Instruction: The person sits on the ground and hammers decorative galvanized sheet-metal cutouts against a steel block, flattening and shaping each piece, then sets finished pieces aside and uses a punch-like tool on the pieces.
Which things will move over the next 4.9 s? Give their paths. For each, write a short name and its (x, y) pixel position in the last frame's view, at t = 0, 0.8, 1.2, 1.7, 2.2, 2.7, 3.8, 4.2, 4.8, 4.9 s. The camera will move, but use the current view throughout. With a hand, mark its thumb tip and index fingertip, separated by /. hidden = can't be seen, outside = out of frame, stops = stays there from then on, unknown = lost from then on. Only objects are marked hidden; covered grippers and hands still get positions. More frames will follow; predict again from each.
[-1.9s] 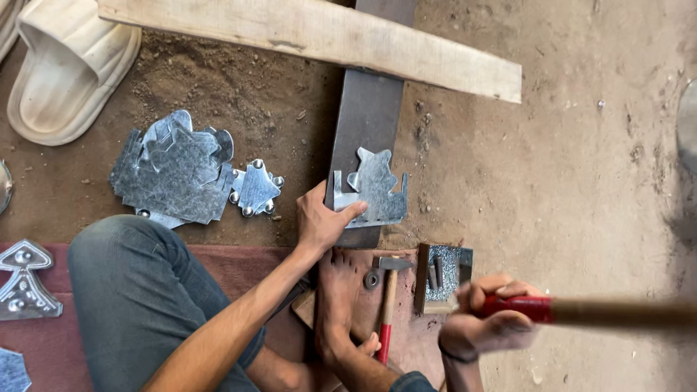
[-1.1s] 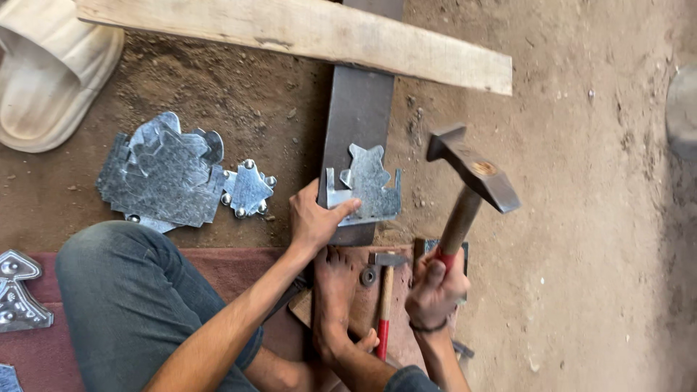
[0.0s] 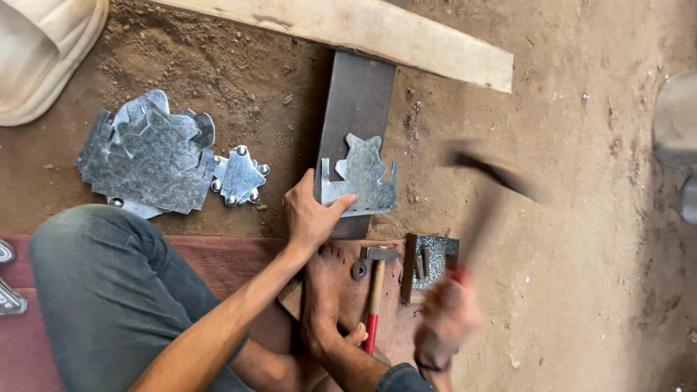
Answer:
red-handled flat-faced hammer: (481, 216) (484, 219) (489, 226) (394, 213) (480, 260) (408, 222) (428, 217) (450, 328) (410, 250) (436, 246)
left hand: (355, 195)/(330, 181) (355, 194)/(326, 184) (357, 197)/(326, 185) (351, 198)/(333, 194) (349, 197)/(332, 190) (349, 199)/(329, 190) (348, 199)/(330, 189) (353, 168)/(339, 149) (350, 172)/(319, 142) (347, 177)/(312, 149)
right hand: (444, 285)/(426, 289) (440, 267)/(423, 270) (452, 278)/(432, 268) (406, 271)/(400, 270) (422, 283)/(410, 275) (394, 257)/(393, 254) (405, 247)/(403, 251) (416, 325)/(410, 310) (408, 286)/(396, 297) (421, 281)/(409, 293)

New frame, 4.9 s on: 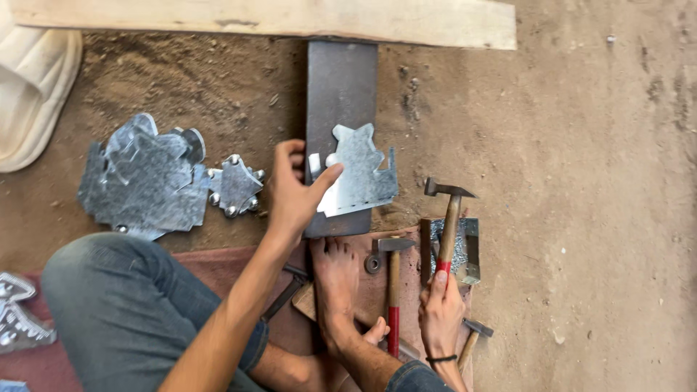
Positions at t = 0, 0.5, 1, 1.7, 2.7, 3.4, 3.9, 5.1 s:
red-handled flat-faced hammer: (449, 231) (436, 244) (427, 230) (389, 242) (421, 265) (415, 262) stops
galvanized cutout with star-shaped lobe: (356, 172) (317, 186) (283, 159) hidden hidden hidden hidden hidden
stack of flat galvanized cutouts: (144, 183) (144, 183) (144, 183) (170, 185) (141, 193) (260, 289) (217, 287) (251, 198)
pale wooden plank: (267, 15) (267, 15) (267, 15) (267, 15) (267, 15) (322, 3) (293, 155) (285, 151)
small steel ring die: (372, 264) (372, 264) (372, 264) (372, 264) (372, 264) (372, 264) hidden (342, 207)
left hand: (341, 171)/(303, 148) (290, 199)/(284, 188) (260, 184)/(241, 168) (161, 190)/(119, 121) (131, 210)/(108, 178) (242, 315)/(236, 299) (196, 322)/(188, 301) (239, 230)/(216, 199)
right hand: (438, 269)/(428, 281) (434, 290)/(424, 291) (432, 288)/(414, 288) (404, 274)/(385, 296) (432, 291)/(409, 320) (312, 32)/outside (303, 182)/(329, 133) (330, 219)/(361, 189)

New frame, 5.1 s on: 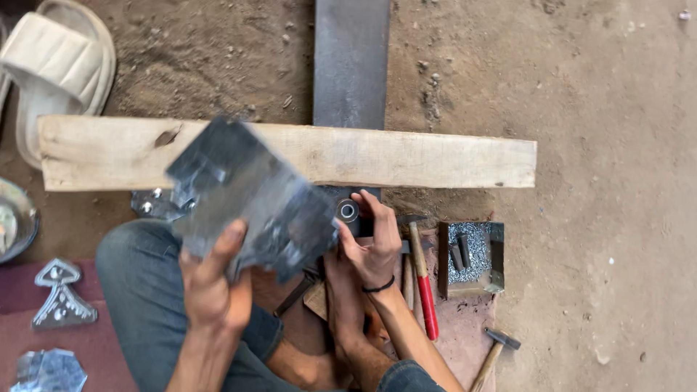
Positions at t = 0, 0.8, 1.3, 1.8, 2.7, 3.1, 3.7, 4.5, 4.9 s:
red-handled flat-faced hammer: (421, 272) (421, 272) (421, 272) (421, 272) (421, 272) (421, 272) (420, 253) (432, 294) (432, 294)
red-handled cross-peen hammer: (407, 281) (407, 281) (407, 281) (407, 281) (407, 281) (407, 281) (407, 281) (407, 281) (413, 308)
galvanized cutout with star-shaped lobe: hidden hidden (374, 21) (371, 176) (354, 189) (354, 188) (358, 182) stops
stack of flat galvanized cutouts: (253, 201) (363, 42) (361, 85) stops
dark steel punch: (294, 295) (294, 295) (294, 295) (294, 295) (294, 295) (294, 295) (301, 274) (279, 216) (354, 194)
left hand: (240, 232)/(223, 201) (344, 39)/outside (345, 28)/outside (335, 167)/(328, 149) (320, 207)/(314, 198) (319, 208)/(313, 199) (297, 280)/(292, 274) (294, 218)/(287, 189) (359, 194)/(366, 171)
right hand: (337, 221)/(366, 192) (346, 233)/(372, 202) (348, 230)/(371, 200) (396, 196)/(386, 186) (393, 202)/(396, 189) (397, 203)/(400, 190) (419, 276)/(428, 273) (367, 222)/(396, 209) (364, 223)/(383, 211)

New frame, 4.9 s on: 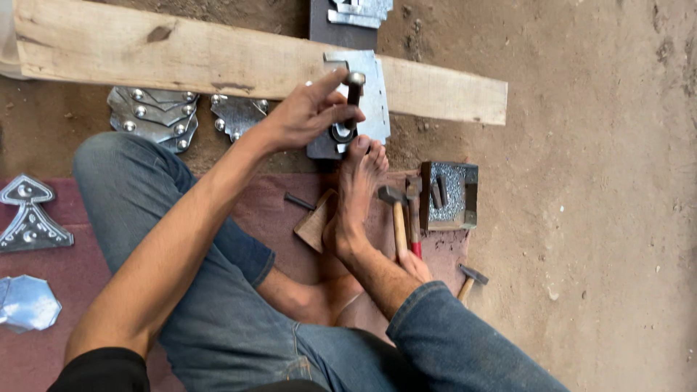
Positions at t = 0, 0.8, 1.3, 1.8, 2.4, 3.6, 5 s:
red-handled flat-faced hammer: (415, 220) (415, 220) (415, 220) (415, 220) (415, 220) (421, 212) (443, 254)
red-handled cross-peen hammer: (400, 232) hidden hidden hidden (376, 186) (393, 214) (393, 214)
galvanized cutout with star-shaped lobe: (367, 96) (367, 96) (367, 96) (367, 96) (367, 96) (346, 95) (361, 87)
dark steel punch: (353, 102) (354, 122) (353, 111) (354, 110) (321, 69) (277, 110) (290, 114)
left hand: (355, 106)/(361, 86) (360, 127)/(374, 103) (361, 115)/(373, 91) (360, 120)/(372, 97) (330, 79)/(327, 51) (306, 105)/(300, 118) (322, 110)/(320, 114)
right hand: (356, 149)/(370, 145) (355, 141)/(356, 143) (359, 154)/(361, 147) (363, 157)/(352, 170) (391, 224)/(393, 227) (389, 226)/(363, 172) (383, 133)/(379, 134)

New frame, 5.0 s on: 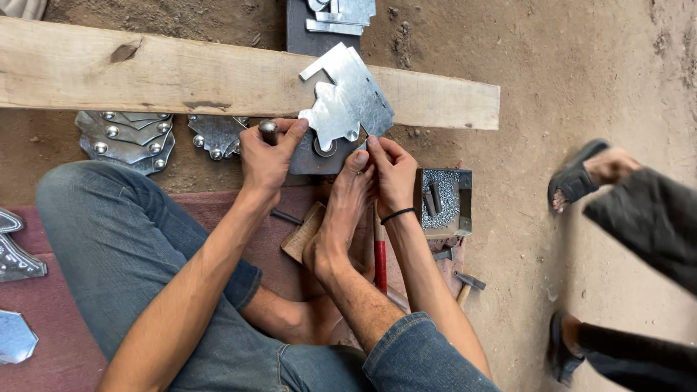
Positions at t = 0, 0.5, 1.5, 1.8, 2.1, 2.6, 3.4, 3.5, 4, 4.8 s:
red-handled cross-peen hammer: (380, 248) (380, 248) (380, 248) (380, 248) (400, 223) (420, 235) outside (693, 286) (365, 189) (406, 201)
dark steel punch: (269, 132) (269, 131) (323, 115) (330, 121) (335, 122) (342, 141) (335, 121) (346, 134) (297, 95) (274, 101)
left hand: (305, 123)/(304, 126) (305, 125)/(304, 127) (323, 124)/(333, 100) (329, 125)/(337, 109) (333, 128)/(340, 113) (334, 141)/(354, 124) (340, 128)/(353, 108) (336, 138)/(355, 120) (295, 99)/(298, 82) (296, 101)/(295, 101)
right hand: (371, 143)/(368, 143) (373, 140)/(369, 140) (372, 137)/(369, 138) (382, 198)/(400, 190) (378, 225)/(376, 233) (419, 225)/(420, 216) (355, 170)/(351, 164) (354, 165)/(348, 164) (379, 231)/(379, 235) (349, 179)/(356, 163)

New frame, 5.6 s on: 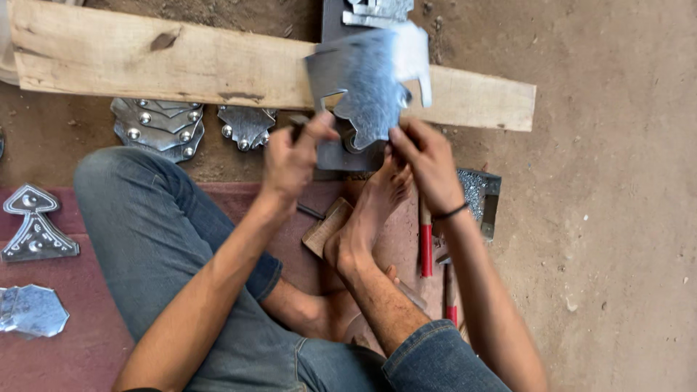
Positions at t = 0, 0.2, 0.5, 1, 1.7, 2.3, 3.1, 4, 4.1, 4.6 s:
red-handled cross-peen hammer: (426, 226) (426, 226) hidden hidden hidden (431, 219) hidden (489, 225) (485, 229) (384, 189)
galvanized cutout with star-shaped lobe: (367, 82) (340, 88) (342, 98) (354, 99) (334, 92) (331, 107) stops
dark steel punch: (297, 131) (285, 125) (257, 114) (321, 95) (362, 114) (369, 120) (369, 118) (366, 110) (343, 80) (352, 85)
left hand: (329, 127)/(330, 146) (319, 120)/(314, 137) (294, 105)/(283, 129) (311, 100)/(316, 74) (361, 128)/(360, 107) (364, 127)/(374, 107) (364, 127)/(375, 109) (362, 113)/(370, 87) (356, 94)/(353, 65) (353, 90)/(344, 51)
right hand: (390, 133)/(385, 140) (383, 124)/(379, 125) (381, 127)/(381, 121) (379, 123)/(380, 119) (392, 131)/(394, 126) (436, 218)/(431, 222) (425, 228)/(422, 228) (461, 263)/(455, 262) (443, 248)/(439, 247) (393, 221)/(400, 224)

